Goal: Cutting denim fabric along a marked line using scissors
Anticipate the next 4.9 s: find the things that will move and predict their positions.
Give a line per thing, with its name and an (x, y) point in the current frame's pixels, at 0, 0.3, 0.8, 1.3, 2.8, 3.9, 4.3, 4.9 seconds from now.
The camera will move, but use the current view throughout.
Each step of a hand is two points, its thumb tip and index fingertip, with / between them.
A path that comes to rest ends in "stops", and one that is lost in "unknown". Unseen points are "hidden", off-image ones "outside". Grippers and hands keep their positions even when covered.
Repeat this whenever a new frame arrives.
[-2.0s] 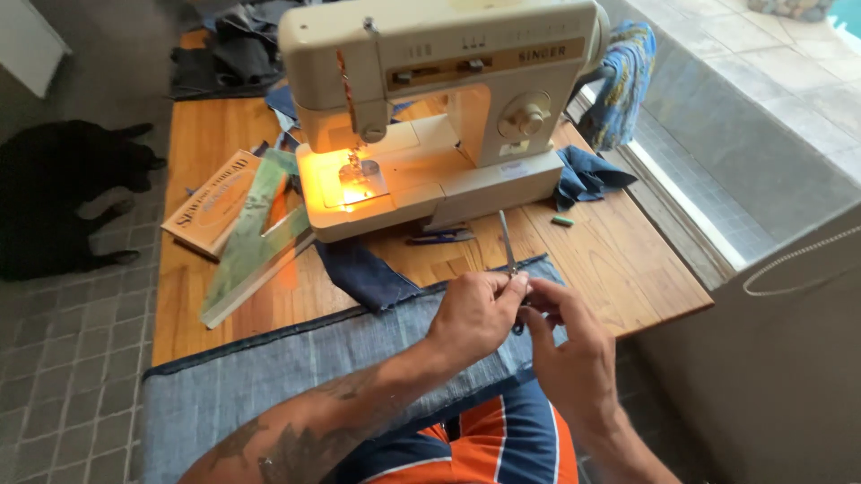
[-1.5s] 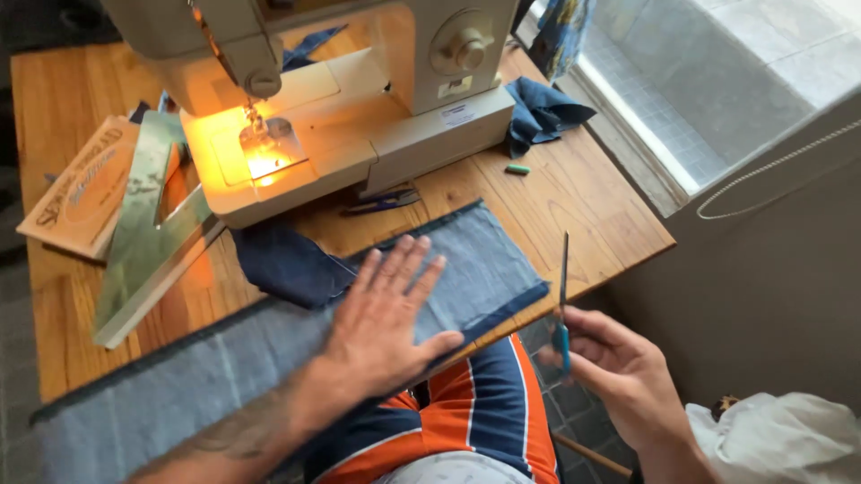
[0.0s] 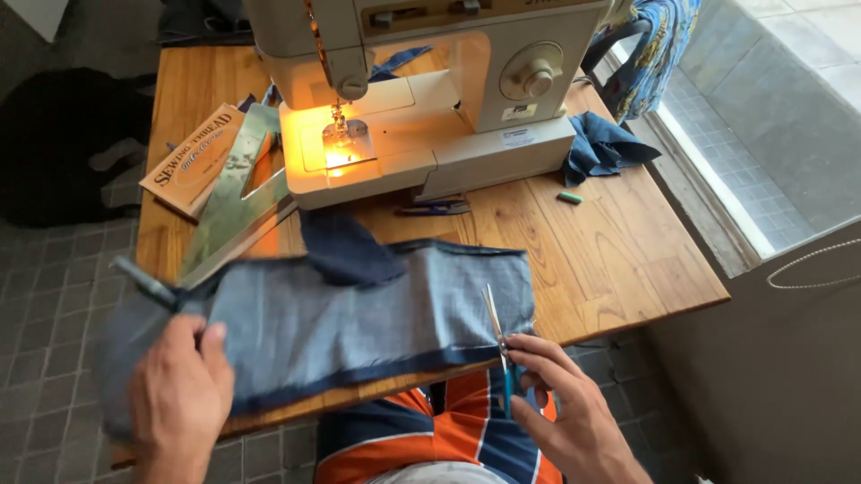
blue-handled scissors: (502, 350) (502, 350) (505, 358) (565, 473) (543, 435) stops
long hemmed denim panel: (323, 323) (339, 297) (336, 316) (342, 323) (350, 319) (345, 320) (344, 320) (353, 317)
left hand: (216, 331)/(206, 332) (188, 231)/(175, 229) (476, 388)/(517, 366) (522, 371)/(542, 384) (541, 379)/(552, 386) (535, 390)/(543, 402) stops
right hand: (509, 395)/(502, 357) (510, 394)/(502, 359) (510, 408)/(507, 361) outside outside/(529, 442) (545, 474)/(527, 440) outside/(530, 443) outside/(528, 443)

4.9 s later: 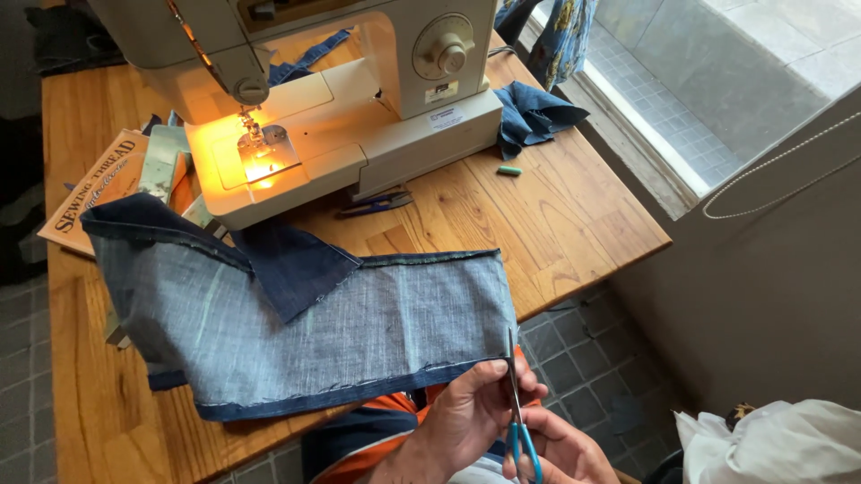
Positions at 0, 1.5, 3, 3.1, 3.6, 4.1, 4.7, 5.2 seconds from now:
blue-handled scissors: (517, 409) (518, 386) (529, 354) (529, 350) (529, 341) (529, 335) (533, 336) (530, 329)
left hand: (504, 365)/(519, 376) (505, 371)/(524, 393) (504, 375)/(516, 369) (505, 375)/(521, 374) (504, 379)/(518, 395) (507, 384)/(528, 392) (507, 297)/(493, 249) (512, 267)/(506, 270)
right hand: (527, 457)/(507, 419) (525, 431)/(503, 399) (535, 393)/(514, 363) (534, 390)/(513, 360) (535, 383)/(512, 355) (532, 373)/(515, 348) (536, 373)/(521, 344) (532, 373)/(517, 340)

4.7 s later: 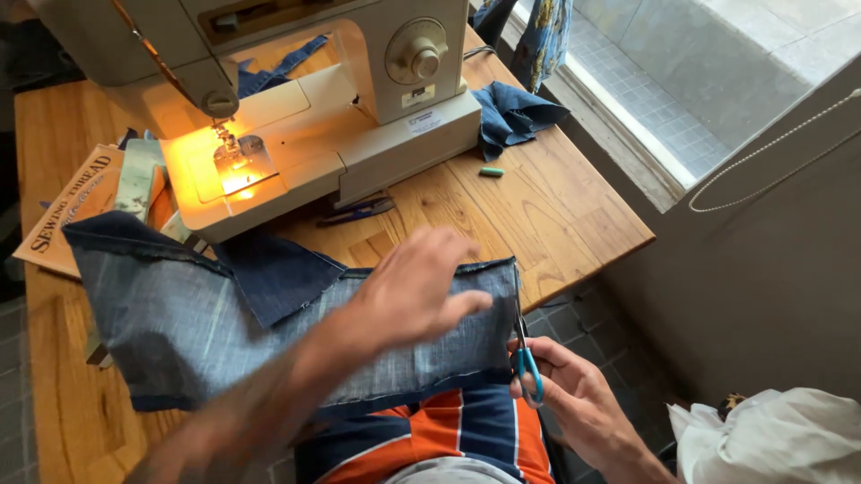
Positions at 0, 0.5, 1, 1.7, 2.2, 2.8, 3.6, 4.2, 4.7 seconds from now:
blue-handled scissors: (522, 339) (518, 333) (516, 324) (517, 321) (518, 322) (518, 314) (511, 285) (503, 262) (497, 248)
long hemmed denim panel: (289, 339) (283, 331) (277, 329) (271, 330) (270, 326) (272, 325) (270, 319) (270, 317) (272, 311)
left hand: (492, 302)/(477, 254) (498, 270)/(492, 274) (497, 273)/(485, 277) (497, 269)/(481, 275) (500, 250)/(483, 259) (504, 250)/(491, 260) (499, 239)/(479, 250) (494, 231)/(485, 241) (485, 219)/(485, 228)
right hand: (525, 376)/(510, 347) (520, 377)/(505, 344) (518, 361)/(502, 333) (520, 354)/(506, 329) (524, 361)/(510, 332) (521, 351)/(508, 322) (519, 326)/(505, 299) (505, 295)/(493, 273) (498, 283)/(487, 261)

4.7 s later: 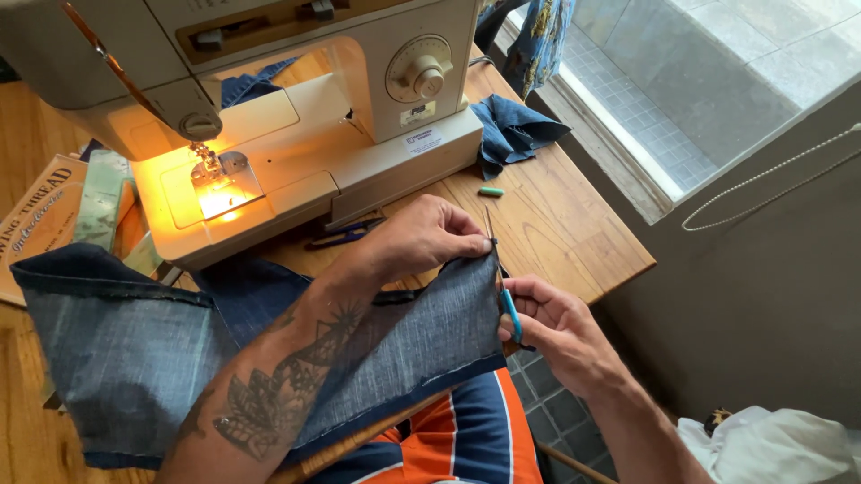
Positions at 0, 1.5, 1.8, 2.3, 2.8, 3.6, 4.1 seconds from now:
blue-handled scissors: (502, 280) (582, 238) (507, 356) (489, 463) (475, 462) (478, 472) (477, 481)
long hemmed denim panel: (262, 360) (284, 368) (284, 368) (284, 368) (284, 368) (284, 368) (290, 383)
left hand: (489, 247)/(487, 255) (435, 325)/(421, 269) (445, 391)/(404, 284) (460, 425)/(441, 363) (437, 399)/(430, 375) (451, 402)/(437, 381) (435, 404)/(438, 393)
right hand: (503, 318)/(490, 292) (560, 278)/(579, 237) (518, 407)/(491, 373) outside/(479, 479) outside/(465, 483) outside outside

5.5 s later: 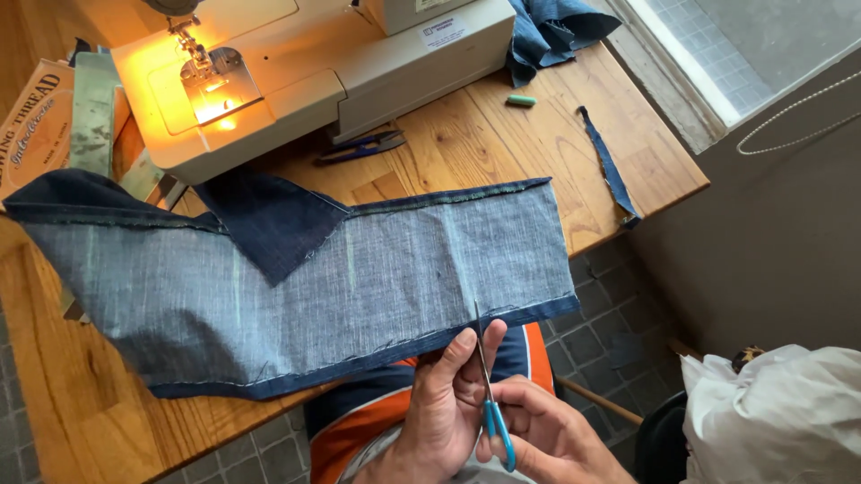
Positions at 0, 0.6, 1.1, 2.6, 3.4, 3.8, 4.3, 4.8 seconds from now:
blue-handled scissors: (487, 387) (488, 381) (488, 374) (489, 341) (487, 321) (487, 306) (488, 293) (491, 282)
long hemmed denim panel: (309, 296) (311, 298) (311, 301) (311, 304) (310, 312) (308, 313) stops
left hand: (471, 335)/(467, 317) (472, 337)/(470, 319) (472, 341)/(495, 351) (484, 347)/(505, 376) (471, 372)/(482, 397) (478, 370)/(496, 381) (473, 376)/(495, 363) (471, 385)/(485, 350)
right hand: (499, 445)/(479, 398) (501, 432)/(480, 392) (504, 430)/(483, 387) (497, 387)/(478, 355) (498, 364)/(472, 337) (492, 348)/(474, 324) (492, 334)/(474, 311) (493, 326)/(478, 302)

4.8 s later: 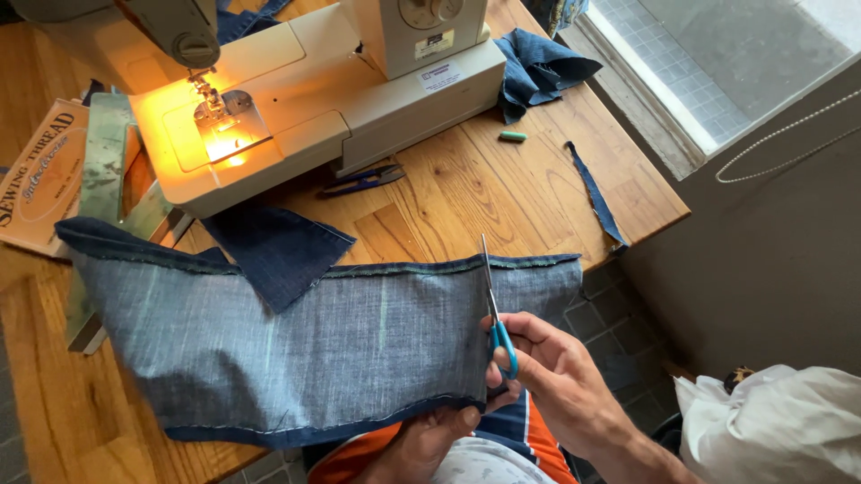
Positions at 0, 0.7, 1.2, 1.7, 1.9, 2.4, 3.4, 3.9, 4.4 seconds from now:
blue-handled scissors: (492, 308) (484, 284) (499, 175) (466, 228) (476, 275) (497, 438) (472, 409) (467, 412) (467, 403)
long hemmed denim panel: (316, 347) (295, 345) (306, 338) (342, 325) (340, 325) (340, 326) (343, 330) stops
small rectangular denim piece: hidden (540, 281) (545, 222) (561, 203) stops
left hand: (475, 411)/(488, 375) (470, 406)/(477, 352) (505, 371)/(518, 344) (446, 370)/(465, 364) (438, 377)/(463, 372) (450, 367)/(467, 360) (448, 371)/(460, 395) (447, 368)/(461, 394) (449, 370)/(473, 386)
right hand: (496, 351)/(480, 328) (484, 320)/(474, 303) (495, 202)/(487, 184) (477, 254)/(462, 238) (488, 318)/(466, 292) outside/(495, 454) (485, 458)/(462, 425) (483, 462)/(460, 428) (479, 447)/(456, 428)

